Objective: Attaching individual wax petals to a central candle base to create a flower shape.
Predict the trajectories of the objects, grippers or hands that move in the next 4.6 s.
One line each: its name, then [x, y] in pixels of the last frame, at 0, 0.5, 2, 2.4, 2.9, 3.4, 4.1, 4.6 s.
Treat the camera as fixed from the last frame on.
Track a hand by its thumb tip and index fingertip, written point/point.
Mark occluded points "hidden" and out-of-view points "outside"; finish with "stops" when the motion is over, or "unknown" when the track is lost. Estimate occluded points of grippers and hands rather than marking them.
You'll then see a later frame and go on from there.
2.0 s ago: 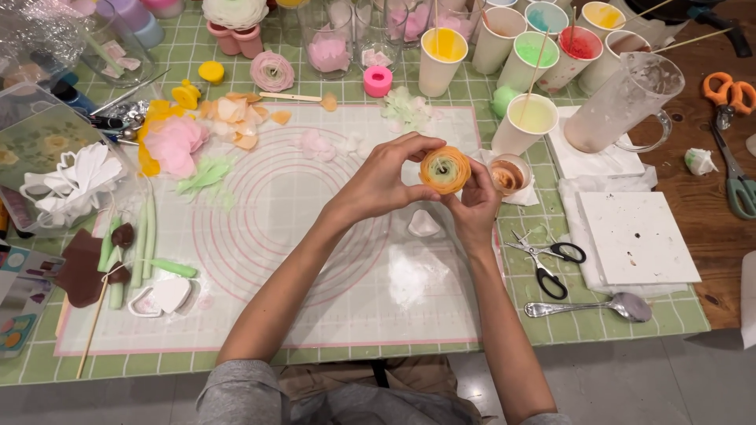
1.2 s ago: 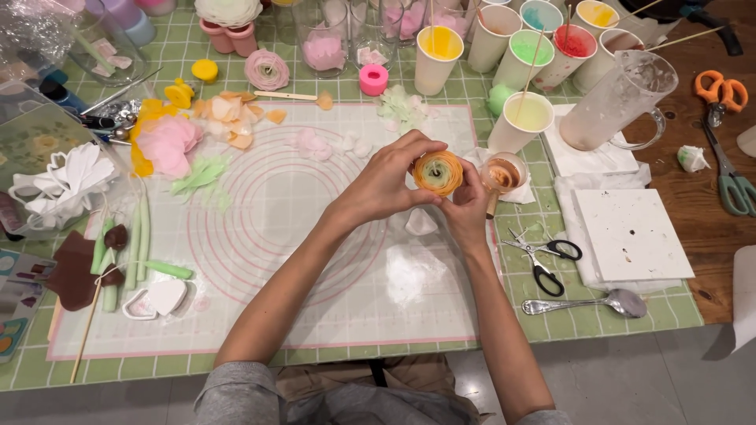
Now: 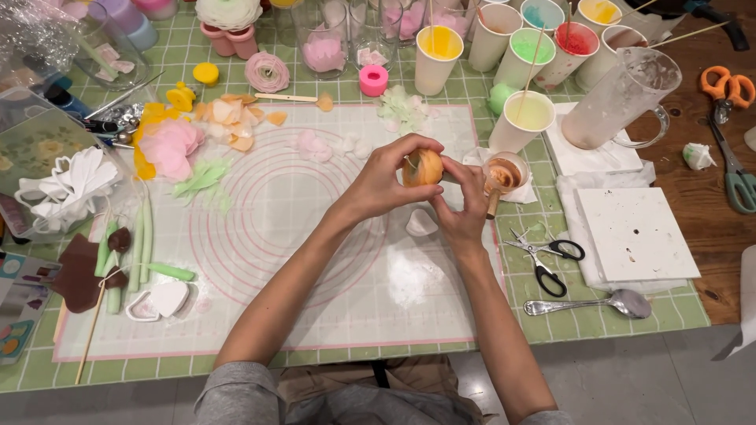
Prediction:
orange wax flower candle: [422, 169] [426, 165] [468, 170] [449, 174] [443, 175] [443, 161] [455, 166] [452, 172]
orange wax petal: [325, 103] [325, 103] hidden hidden [440, 85] [468, 101] [509, 123] [450, 149]
left hand: [438, 191]/[439, 149] [444, 187]/[443, 146] [344, 86]/[348, 75] [323, 102]/[331, 95] [441, 81]/[438, 74] [505, 152]/[510, 152] [506, 115]/[504, 110] [440, 144]/[438, 141]
right hand: [427, 190]/[443, 161] [432, 186]/[449, 163] [439, 181]/[457, 154] [423, 189]/[444, 150] [417, 190]/[440, 152] [426, 180]/[429, 161] [434, 180]/[463, 150] [425, 187]/[461, 160]

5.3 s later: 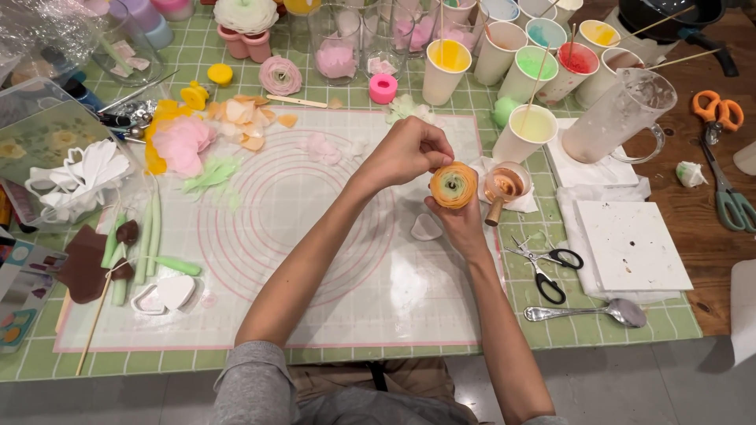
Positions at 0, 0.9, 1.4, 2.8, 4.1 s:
left hand: [445, 162]/[448, 160] [441, 161]/[441, 161] [440, 160]/[441, 161] [447, 216]/[460, 164] [451, 214]/[464, 158]
right hand: [425, 198]/[446, 167] [425, 200]/[454, 165] [426, 201]/[453, 164] [430, 202]/[454, 167] [441, 197]/[453, 169]

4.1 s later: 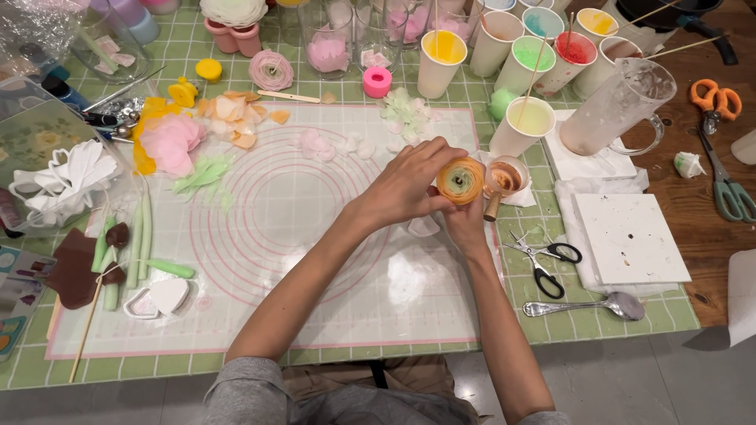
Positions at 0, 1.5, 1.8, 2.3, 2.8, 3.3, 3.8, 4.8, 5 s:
orange wax flower candle: [459, 179] [456, 176] [462, 177] [463, 178] [445, 170] [452, 170] [466, 165] [446, 171] [442, 177]
orange wax petal: [328, 98] [328, 98] [328, 98] [328, 98] [328, 98] [328, 98] [370, 93] [426, 86] [509, 118]
left hand: [450, 211]/[463, 154] [441, 205]/[464, 145] [451, 206]/[467, 143] [432, 173]/[435, 106] [447, 202]/[457, 141] [450, 199]/[460, 139] [332, 82]/[341, 74] [416, 77]/[433, 68] [495, 126]/[513, 116]
right hand: [439, 194]/[451, 165] [431, 190]/[455, 155] [438, 189]/[466, 156] [434, 187]/[467, 156] [434, 193]/[459, 159] [437, 190]/[460, 164] [442, 178]/[456, 155] [421, 185]/[447, 157] [419, 188]/[446, 156]

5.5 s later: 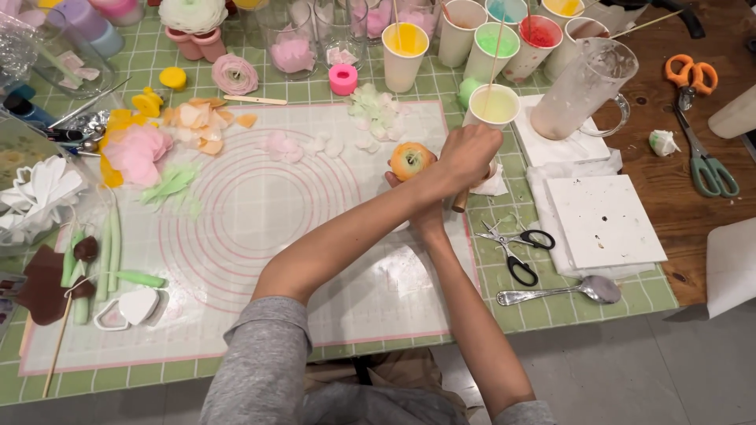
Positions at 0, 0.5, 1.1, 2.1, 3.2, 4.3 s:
orange wax petal: hidden hidden [412, 130] [414, 150] hidden hidden
left hand: [481, 160]/[483, 152] [475, 166]/[479, 156] [409, 126]/[403, 120] [405, 149]/[410, 145] [419, 190]/[414, 144] [404, 203]/[406, 142]
right hand: [388, 177]/[411, 152] [387, 178]/[413, 155] [394, 178]/[425, 143] [393, 188]/[410, 152] [395, 189]/[413, 155] [398, 200]/[410, 163]

